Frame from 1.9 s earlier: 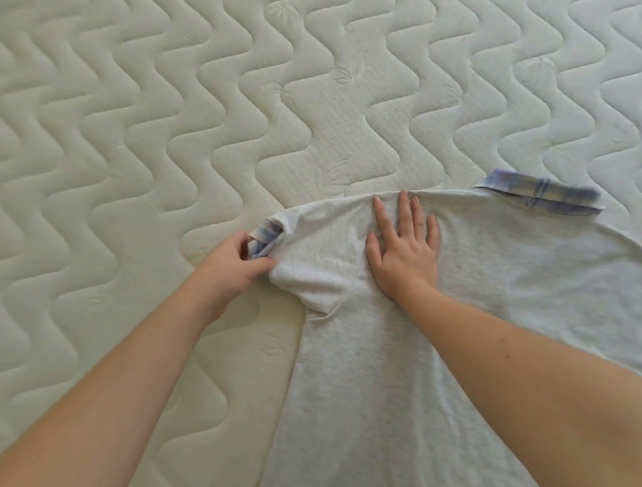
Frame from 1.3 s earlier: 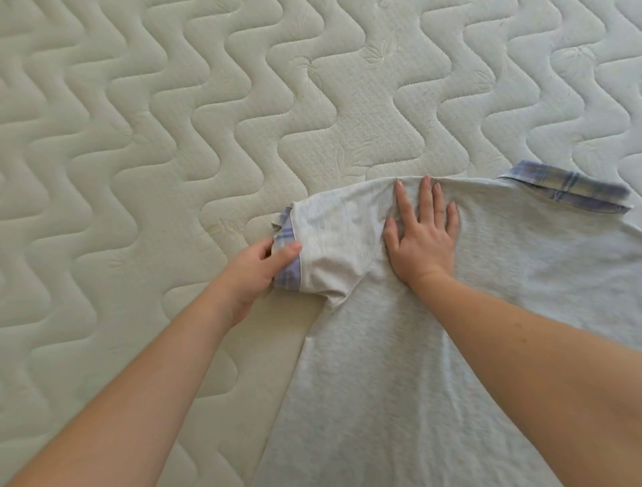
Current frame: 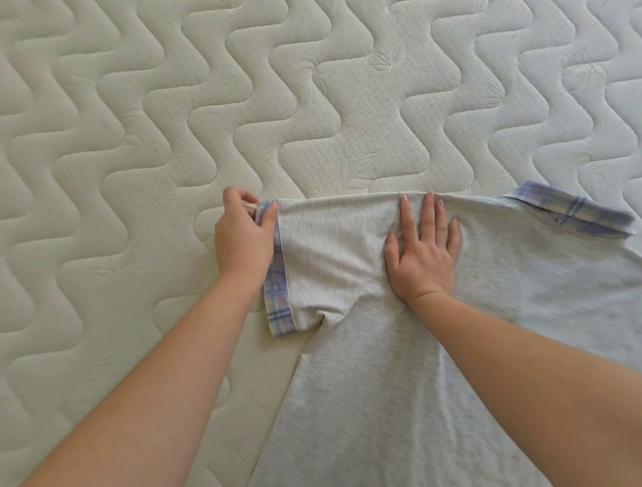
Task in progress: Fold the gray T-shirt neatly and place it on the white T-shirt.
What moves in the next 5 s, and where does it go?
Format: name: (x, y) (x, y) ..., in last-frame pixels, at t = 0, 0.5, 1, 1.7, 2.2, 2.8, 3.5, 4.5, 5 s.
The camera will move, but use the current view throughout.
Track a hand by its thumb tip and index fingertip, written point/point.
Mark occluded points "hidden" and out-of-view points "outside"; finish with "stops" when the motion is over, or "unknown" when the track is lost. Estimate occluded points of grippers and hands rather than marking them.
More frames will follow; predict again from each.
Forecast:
gray T-shirt with plaid collar and cuffs: (507, 397) (497, 419) (502, 425) (564, 462) (535, 436) (522, 419) (539, 439) (553, 466) outside
left hand: (269, 200)/(254, 200) (289, 277)/(274, 280) (298, 228)/(292, 231) (568, 343)/(564, 325) (455, 230)/(476, 220) (459, 218)/(450, 199) (364, 382)/(355, 398) outside outside
right hand: (392, 234)/(408, 196) (389, 233)/(410, 197) (401, 268)/(424, 234) (545, 237)/(521, 245) (511, 326)/(502, 315) (550, 279)/(558, 264) (404, 393)/(400, 389) outside/(408, 486) outside

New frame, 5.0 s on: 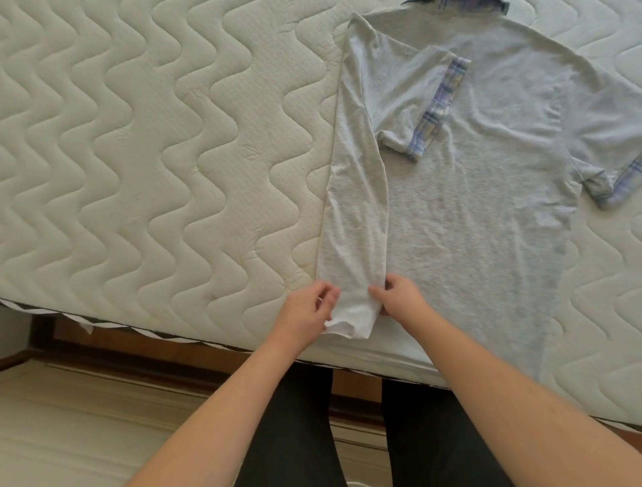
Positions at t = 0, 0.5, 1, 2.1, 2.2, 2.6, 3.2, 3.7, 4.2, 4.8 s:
left hand: (338, 289)/(337, 298) (331, 357)/(325, 326) (313, 335)/(302, 321) (315, 276)/(312, 272) (327, 239)/(318, 230) (326, 194)/(323, 196) (358, 25)/(354, 28) (354, 9)/(356, 9) (359, 12)/(353, 22) (348, 109)/(343, 119)
right hand: (370, 287)/(367, 284) (350, 318)/(348, 305) (338, 323)/(337, 318) (378, 240)/(385, 236) (377, 214)/(388, 205) (376, 181)/(377, 178) (430, 119)/(441, 138) (436, 87)/(439, 85) (447, 77)/(470, 72) (373, 169)/(381, 177)

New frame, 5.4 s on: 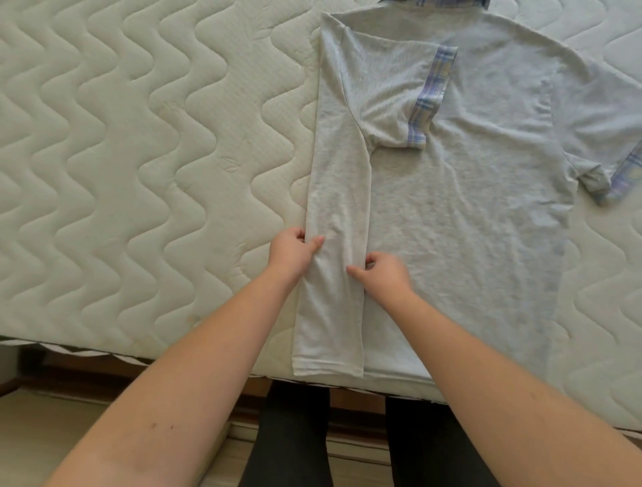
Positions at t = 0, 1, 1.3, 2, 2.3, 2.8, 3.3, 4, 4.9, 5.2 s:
gray T-shirt with plaid collar and cuffs: (438, 176) (439, 190) (439, 192) (436, 193) (438, 192) (436, 181) (436, 180) (433, 170) (432, 154) (432, 161)
left hand: (323, 237)/(315, 241) (301, 339)/(307, 334) (305, 352)/(304, 343) (281, 369)/(282, 359) (280, 358)/(280, 354) (310, 271)/(312, 258) (335, 121)/(335, 83) (338, 33)/(333, 31) (352, 4)/(335, 11) (366, 75)/(352, 78)
right hand: (346, 265)/(355, 268) (325, 365)/(324, 352) (332, 364)/(329, 357) (333, 364)/(337, 373) (350, 319)/(363, 332) (362, 242)/(378, 248) (410, 111)/(445, 110) (423, 95)/(420, 92) (398, 131)/(386, 103) (381, 146)/(371, 115)

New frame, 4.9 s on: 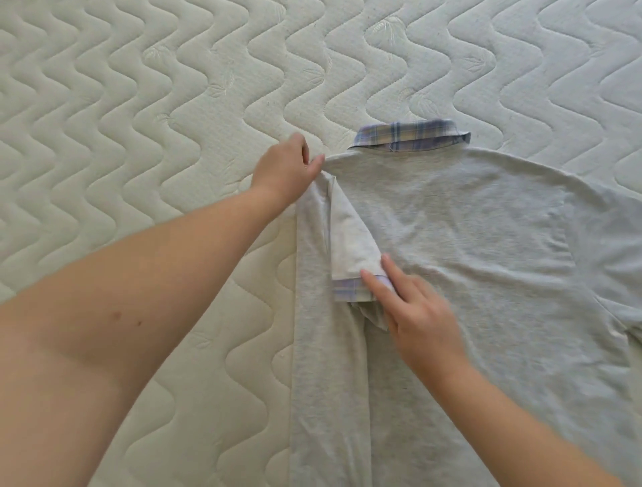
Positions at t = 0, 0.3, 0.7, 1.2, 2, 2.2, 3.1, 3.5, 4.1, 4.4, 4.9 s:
gray T-shirt with plaid collar and cuffs: (436, 326) (438, 333) (438, 337) (437, 339) (436, 335) (434, 340) (446, 335) (515, 343) (432, 343) (424, 344) (423, 344)
left hand: (320, 157)/(302, 166) (345, 223)/(330, 231) (349, 239)/(331, 238) (333, 252)/(318, 234) (362, 250)/(347, 212) (362, 250)/(349, 212) (546, 221)/(536, 171) (538, 216)/(528, 172) (456, 154)/(458, 211) (447, 205)/(440, 208) (510, 183)/(485, 173)
right hand: (390, 296)/(371, 271) (373, 310)/(355, 282) (402, 302)/(398, 279) (384, 322)/(385, 302) (373, 309)/(381, 272) (389, 309)/(389, 270) outside outside (446, 265)/(442, 233) (446, 303)/(470, 256) (430, 328)/(474, 270)

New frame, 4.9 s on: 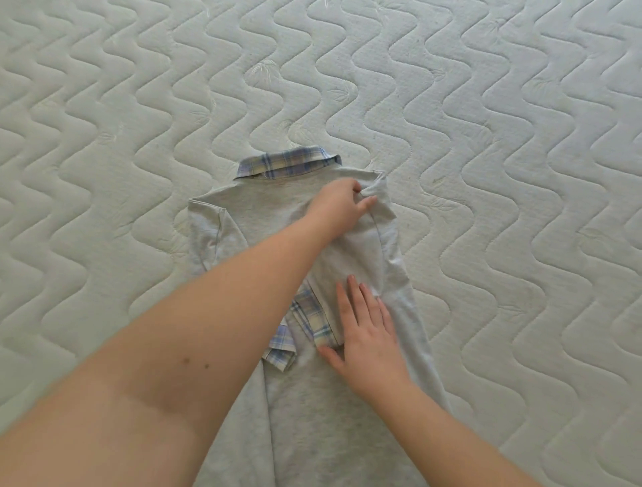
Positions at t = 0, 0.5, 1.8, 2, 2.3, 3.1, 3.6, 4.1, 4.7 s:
gray T-shirt with plaid collar and cuffs: (311, 356) (311, 351) (313, 362) (309, 362) (309, 360) (313, 374) (309, 379) (307, 379) (318, 399)
left hand: (373, 195)/(358, 189) (380, 188)/(380, 190) (328, 251)/(324, 234) (327, 231)/(301, 223) (294, 257)/(275, 234) (384, 397)/(378, 398) outside outside outside
right hand: (317, 339)/(344, 278) (359, 320)/(349, 296) (368, 378)/(383, 345) (370, 378)/(382, 342) (378, 403)/(390, 359) outside outside outside outside

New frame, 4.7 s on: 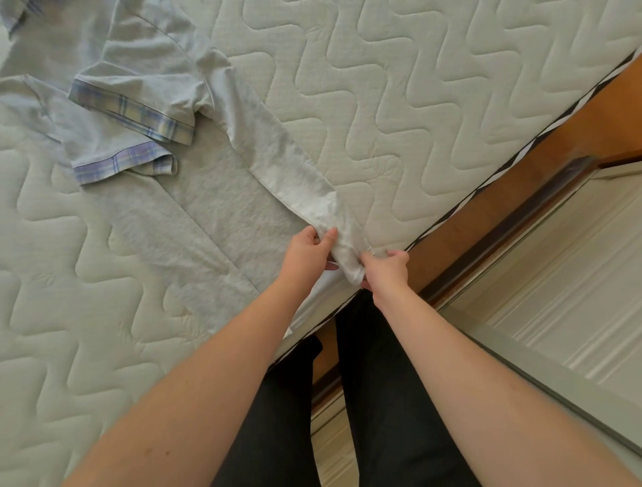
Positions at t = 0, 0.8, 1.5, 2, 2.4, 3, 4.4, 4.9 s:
gray T-shirt with plaid collar and cuffs: (196, 161) (198, 161) (194, 161) (192, 162) (190, 165) (186, 166) stops
left hand: (333, 229)/(336, 236) (325, 213)/(331, 215) (300, 211)/(298, 222) (277, 199)/(275, 204) (264, 193)/(263, 196) (207, 187)/(222, 186) (323, 263)/(316, 268) (294, 243)/(289, 249)
right hand: (361, 252)/(382, 250) (361, 252)/(379, 261) (368, 258)/(358, 271) (356, 270)/(357, 279) (349, 272)/(350, 291) (311, 228)/(298, 228) (346, 244)/(357, 239) (331, 214)/(339, 205)

